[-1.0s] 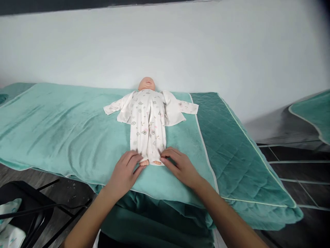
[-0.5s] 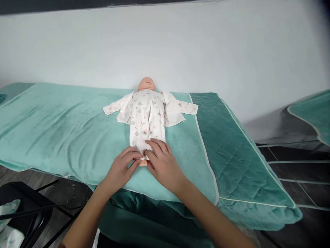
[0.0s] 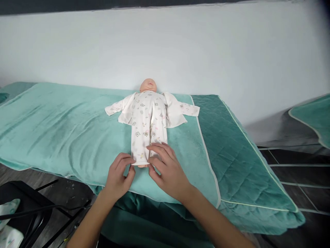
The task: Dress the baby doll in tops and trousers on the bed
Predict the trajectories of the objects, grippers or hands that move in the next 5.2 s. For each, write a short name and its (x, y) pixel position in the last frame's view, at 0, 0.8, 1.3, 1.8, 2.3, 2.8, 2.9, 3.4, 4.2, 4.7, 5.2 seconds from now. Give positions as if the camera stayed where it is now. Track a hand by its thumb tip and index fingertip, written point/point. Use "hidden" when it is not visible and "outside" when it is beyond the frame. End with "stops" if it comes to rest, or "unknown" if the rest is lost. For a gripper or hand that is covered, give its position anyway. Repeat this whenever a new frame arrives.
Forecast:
white printed baby top: (151, 103) (151, 103) (151, 104) (150, 107) (150, 109) (148, 107) (147, 108) (148, 106) (151, 112) stops
left hand: (132, 165)/(136, 163) (139, 125)/(142, 121) (136, 125)/(136, 127) (125, 119)/(125, 116) (119, 116)/(120, 116) (121, 115)/(120, 117) (121, 113)/(120, 116) (143, 101)/(139, 107) (148, 91)/(151, 90) stops
right hand: (150, 164)/(148, 165) (161, 127)/(158, 125) (162, 131)/(158, 130) (176, 121)/(172, 120) (178, 117)/(180, 117) (159, 110)/(158, 112) (161, 101)/(160, 102) (155, 97)/(152, 94) (156, 95)/(153, 94) (156, 96)/(152, 93) (154, 90)/(151, 89)

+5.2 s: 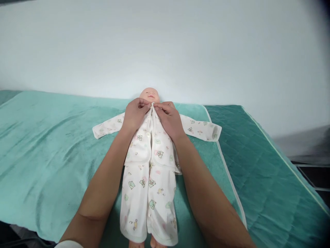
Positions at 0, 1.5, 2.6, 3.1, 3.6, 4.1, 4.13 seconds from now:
left hand: (149, 106)/(149, 105) (148, 114)/(152, 105) (147, 118)/(153, 116) (144, 128)/(149, 122) (145, 122)/(149, 119) (147, 121)/(147, 122) (147, 121)/(147, 122)
right hand: (156, 108)/(151, 105) (154, 114)/(153, 110) (156, 125)/(150, 117) (153, 139)/(152, 127) (151, 122)/(154, 123) (154, 120)/(153, 122) (154, 121)/(153, 122)

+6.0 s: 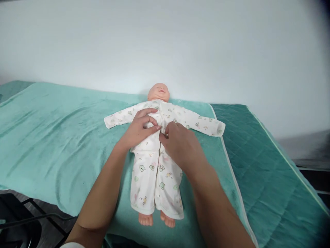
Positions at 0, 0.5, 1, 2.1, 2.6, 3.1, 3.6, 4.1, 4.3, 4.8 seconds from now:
left hand: (160, 127)/(159, 129) (162, 125)/(161, 129) (162, 124)/(161, 130) (161, 126)/(158, 135) (158, 128)/(156, 136) (157, 131)/(159, 136) (161, 131)/(159, 126) (160, 123)/(165, 117) (159, 123)/(164, 116) (160, 123)/(166, 114)
right hand: (163, 134)/(167, 137) (166, 126)/(171, 132) (164, 124)/(165, 133) (166, 122)/(166, 128) (163, 125)/(165, 130) (163, 127)/(164, 130) (163, 128)/(165, 131) (164, 127)/(166, 130) (164, 125)/(166, 129) (169, 125)/(168, 120)

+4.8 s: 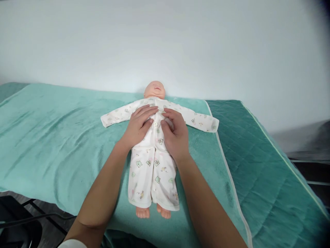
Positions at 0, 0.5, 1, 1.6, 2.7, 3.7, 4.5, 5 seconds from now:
left hand: (154, 119)/(161, 111) (149, 110)/(158, 99) (149, 110)/(159, 103) (150, 111)/(157, 108) (149, 115)/(156, 111) (155, 122)/(153, 123) (114, 124)/(113, 112) (102, 121)/(103, 109)
right hand: (163, 121)/(162, 116) (155, 112)/(155, 103) (156, 109)/(153, 103) (162, 114)/(157, 108) (159, 115)/(155, 111) (157, 127)/(154, 111) (188, 124)/(192, 116) (197, 132)/(204, 123)

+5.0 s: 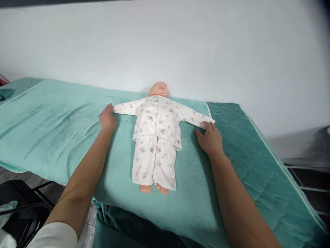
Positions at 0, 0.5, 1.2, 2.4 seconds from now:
left hand: (110, 115)/(111, 104) (115, 121)/(115, 108) (44, 195)/(43, 184) unknown
right hand: (196, 129)/(203, 121) (184, 132)/(186, 121) (180, 167)/(174, 153) (181, 179)/(184, 160)

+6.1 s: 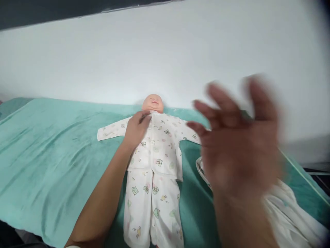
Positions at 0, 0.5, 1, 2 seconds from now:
left hand: (148, 116)/(150, 113) (149, 119)/(155, 115) (150, 122)/(158, 116) (150, 131)/(155, 127)
right hand: (205, 124)/(206, 96) (155, 121)/(153, 118) (162, 122)/(158, 118) (160, 138)/(154, 132)

